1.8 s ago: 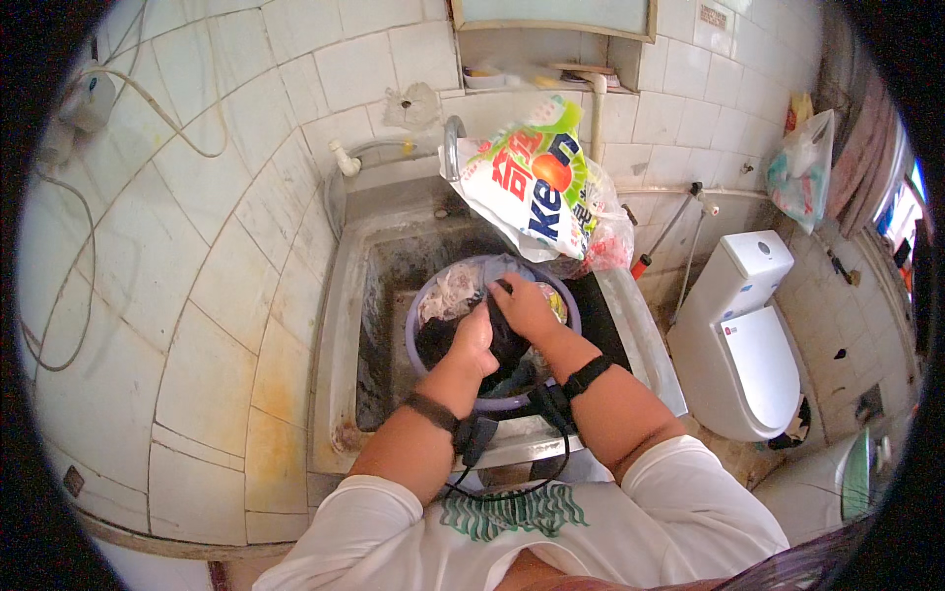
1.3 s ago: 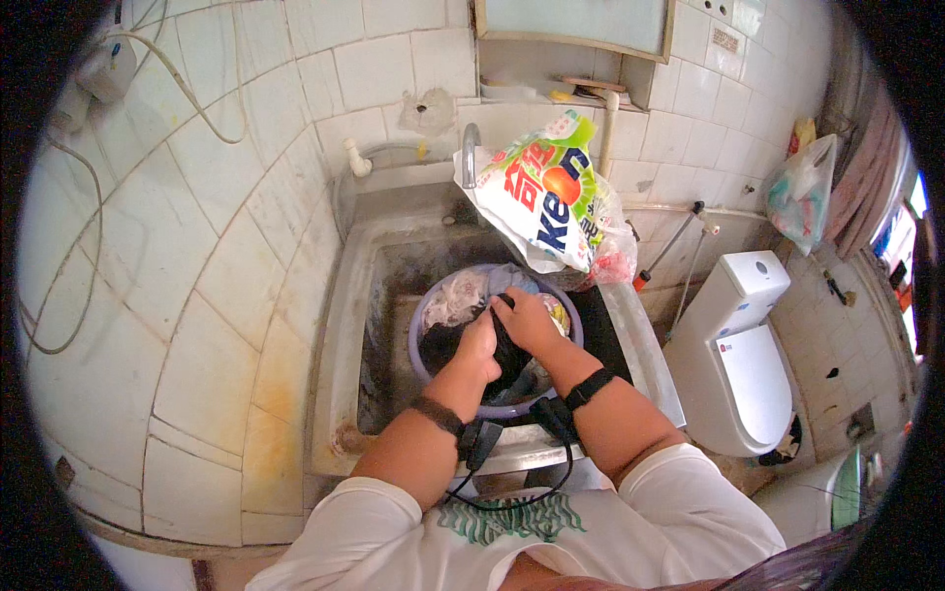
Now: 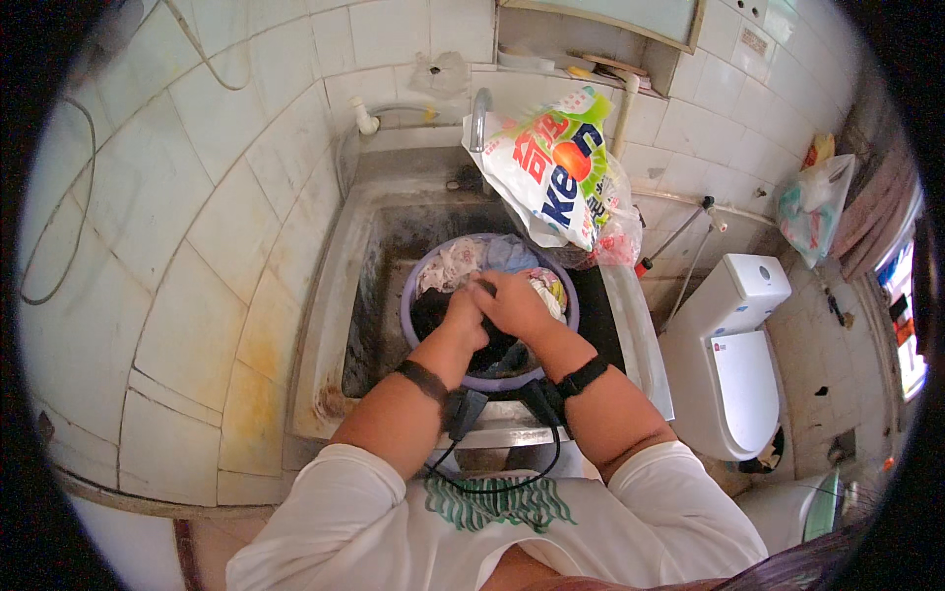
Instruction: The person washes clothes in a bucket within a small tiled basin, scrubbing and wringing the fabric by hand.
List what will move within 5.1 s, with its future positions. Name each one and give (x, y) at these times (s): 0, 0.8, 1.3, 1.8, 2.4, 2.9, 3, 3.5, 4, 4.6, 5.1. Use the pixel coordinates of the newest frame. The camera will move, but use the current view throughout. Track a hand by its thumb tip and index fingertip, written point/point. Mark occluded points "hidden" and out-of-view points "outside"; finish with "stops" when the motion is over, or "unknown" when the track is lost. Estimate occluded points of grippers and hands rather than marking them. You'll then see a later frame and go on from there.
black garment: (493, 328) (503, 326) (499, 327) (499, 310) (498, 294) (481, 305) (477, 306) (486, 304) (481, 307) (507, 303) (495, 293)
left hand: (472, 274)/(491, 282) (490, 271)/(510, 279) (488, 273)/(506, 281) (477, 259)/(492, 268) (481, 272)/(477, 264) (466, 247)/(459, 242) (463, 242)/(460, 240) (467, 255)/(462, 247) (485, 363)/(495, 347) (487, 334)/(479, 313) (470, 245)/(464, 253)
right hand: (473, 286)/(481, 285) (490, 279)/(502, 281) (492, 278)/(501, 281) (512, 261)/(520, 267) (567, 226)/(552, 228) (507, 288)/(513, 271) (504, 313)/(505, 290) (528, 271)/(523, 254) (524, 367)/(511, 349) (542, 261)/(535, 253) (526, 254)/(517, 243)

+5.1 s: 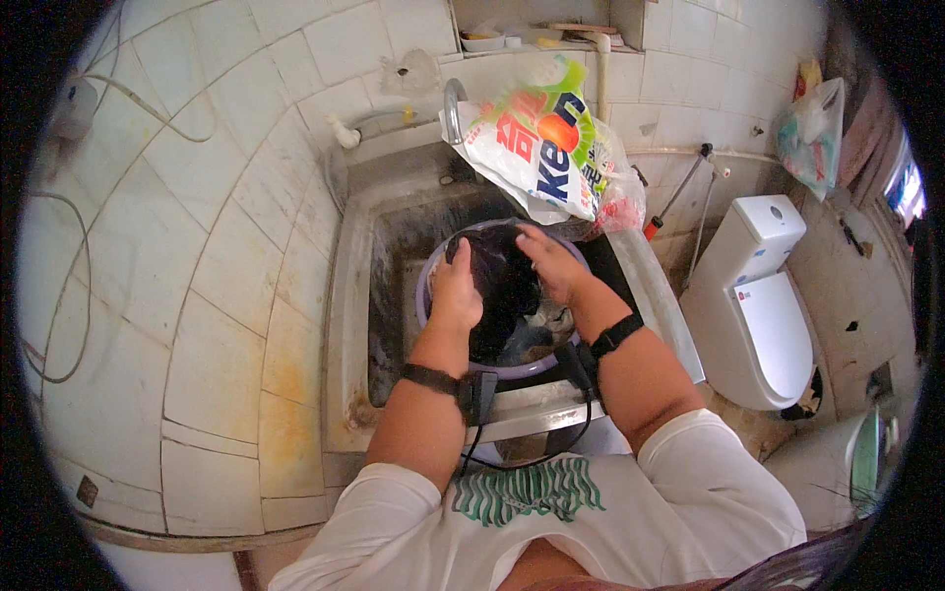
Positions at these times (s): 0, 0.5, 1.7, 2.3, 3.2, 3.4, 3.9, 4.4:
black garment: (498, 281) (489, 301) (495, 316) (502, 312) (498, 313) (508, 307) stops
left hand: (462, 239)/(460, 247) (454, 259)/(462, 260) (473, 260)/(501, 260) (475, 256)/(500, 258) (476, 261)/(501, 261) (486, 254)/(512, 259) (495, 254)/(516, 257) (497, 259)/(520, 260)
right hand: (521, 236)/(510, 226) (470, 283)/(479, 270) (471, 289)/(480, 277) (476, 277)/(487, 273) (475, 276)/(486, 270) (487, 260)/(500, 256) (493, 261)/(500, 255) (496, 256)/(506, 255)

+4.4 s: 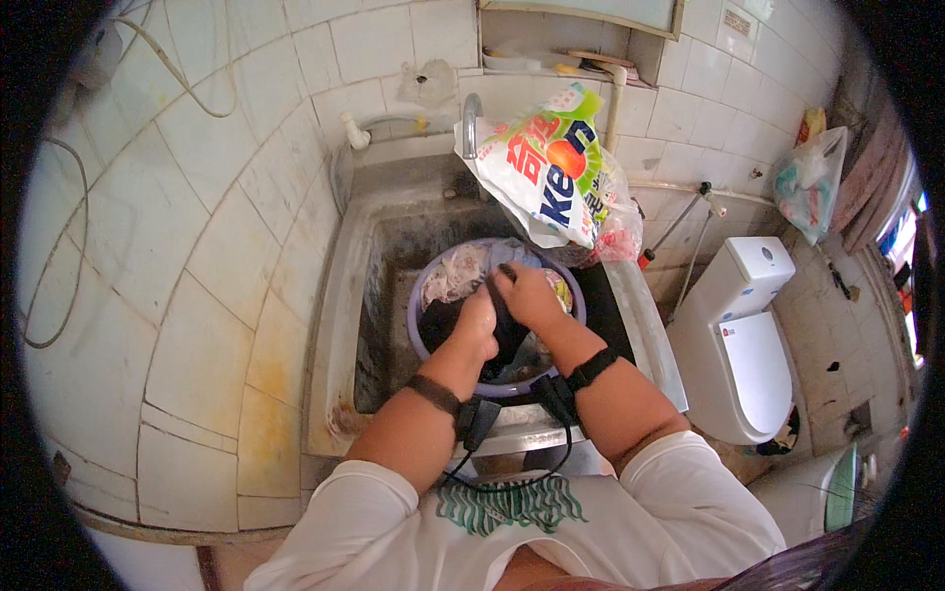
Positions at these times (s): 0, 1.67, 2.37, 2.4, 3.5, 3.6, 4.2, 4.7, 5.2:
black garment: (503, 325) (487, 301) (475, 314) (476, 310) (476, 320) (479, 319) (477, 311) (498, 303) (493, 294)
left hand: (493, 276)/(516, 280) (433, 248)/(413, 255) (429, 267)/(430, 272) (421, 256)/(422, 261) (452, 361)/(472, 340) (450, 361)/(470, 347) (458, 370)/(477, 357) (469, 320)/(467, 294) (444, 259)/(444, 275)
right hand: (494, 274)/(503, 273) (537, 271)/(544, 259) (528, 261)/(523, 254) (528, 263)/(524, 256) (530, 329)/(523, 311) (518, 353)/(507, 337) (518, 352)/(513, 349) (533, 282)/(525, 274) (516, 249)/(518, 240)

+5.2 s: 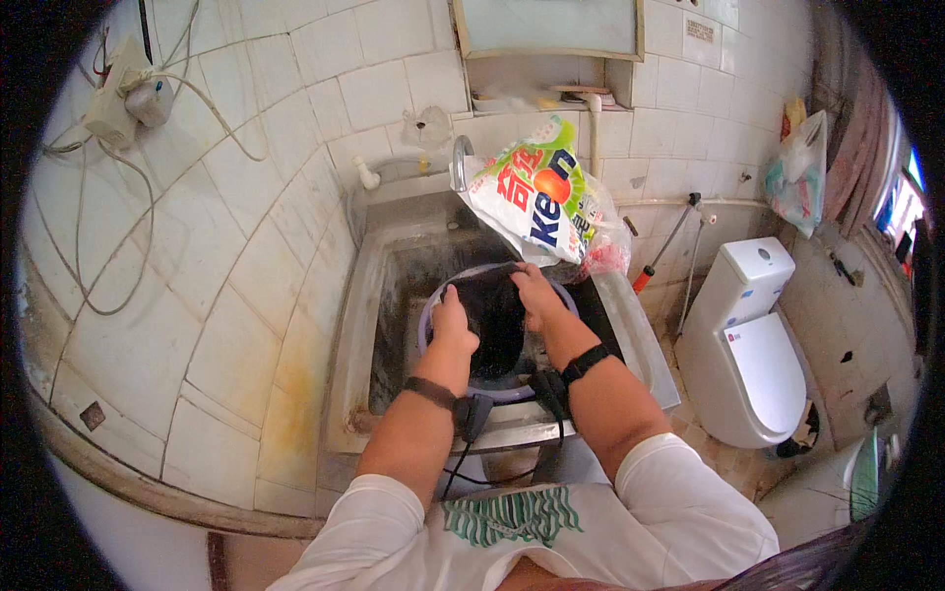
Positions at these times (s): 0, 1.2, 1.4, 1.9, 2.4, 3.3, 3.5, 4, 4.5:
black garment: (493, 315) (503, 336) (500, 334) (496, 340) (497, 343) (505, 342) (478, 349) stops
left hand: (446, 285)/(449, 301) (469, 296)/(488, 296) (464, 295)/(487, 294) (467, 301)/(488, 301) (470, 298)/(493, 301) (483, 296)/(504, 301) (460, 300)/(484, 300) (467, 300)/(490, 299) (463, 293)/(484, 291)
right hand: (510, 273)/(514, 266) (488, 298)/(498, 295) (482, 302)/(491, 301) (474, 309)/(483, 301) (474, 310)/(485, 304) (491, 293)/(505, 298) (453, 320)/(468, 317) (459, 319)/(471, 316) (460, 302)/(467, 299)

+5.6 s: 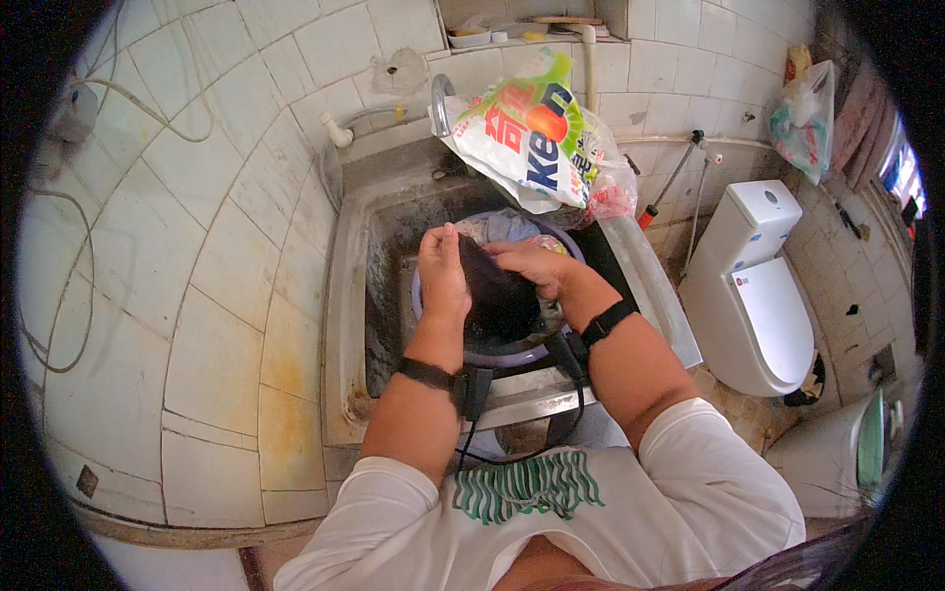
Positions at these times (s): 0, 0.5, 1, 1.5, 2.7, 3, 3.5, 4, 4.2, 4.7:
black garment: (496, 295) (509, 255) (511, 245) (482, 248) (492, 263) (492, 253) (481, 272) (491, 275) (496, 274) (501, 277)
left hand: (446, 227)/(455, 234) (496, 268)/(487, 248) (476, 250)/(470, 249) (475, 251)/(474, 235) (470, 265)/(460, 237) (440, 269)/(426, 255) (457, 244)/(454, 228) (478, 250)/(476, 255) (468, 241)/(473, 245) (468, 241)/(480, 240)
right hand: (490, 261)/(475, 260) (528, 205)/(514, 205) (540, 200)/(535, 195) (500, 238)/(491, 227) (528, 207)/(531, 199) (571, 182)/(572, 177) (515, 224)/(518, 226) (513, 218)/(507, 227) (512, 216)/(507, 218) (516, 236)/(520, 225)

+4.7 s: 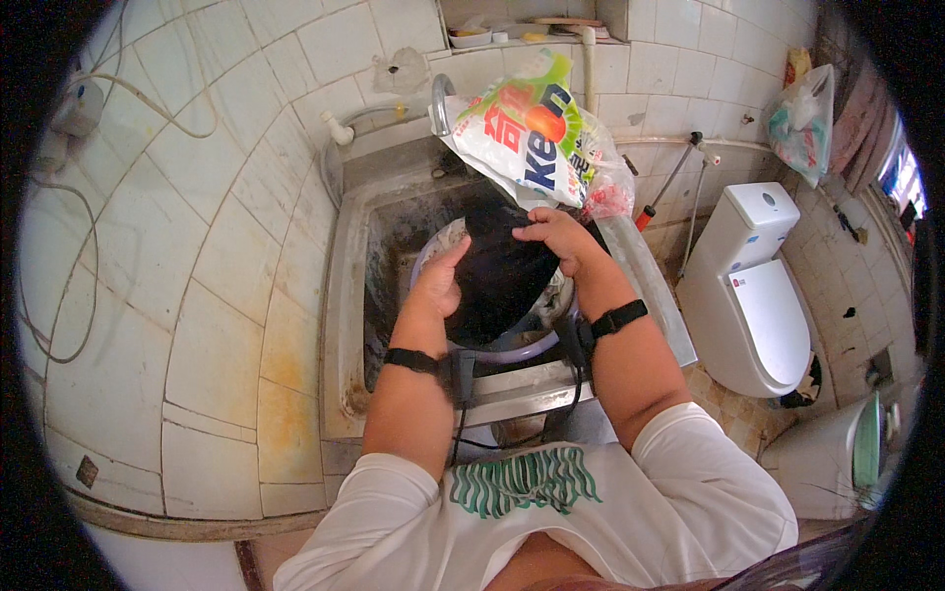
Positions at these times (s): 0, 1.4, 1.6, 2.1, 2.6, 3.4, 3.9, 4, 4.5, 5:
black garment: (502, 273) (494, 271) (494, 276) (490, 277) (506, 296) (498, 298) (495, 298) (499, 299) (495, 300) (491, 304)
left hand: (470, 237)/(482, 237) (484, 344)/(497, 322) (476, 338)/(476, 312) (455, 248)/(448, 237) (473, 244)/(490, 244) (469, 249)/(489, 248) (455, 241)/(480, 239) (466, 245)/(487, 245) (468, 248)/(487, 241) (469, 253)/(485, 246)
right hand: (518, 233)/(521, 222) (548, 319)/(530, 305) (544, 294)/(536, 276) (500, 222)/(502, 215) (488, 243)/(503, 232) (469, 264)/(481, 253) (468, 263)/(479, 245) (472, 261)/(481, 242) (468, 271)/(473, 250) (463, 276)/(469, 256)

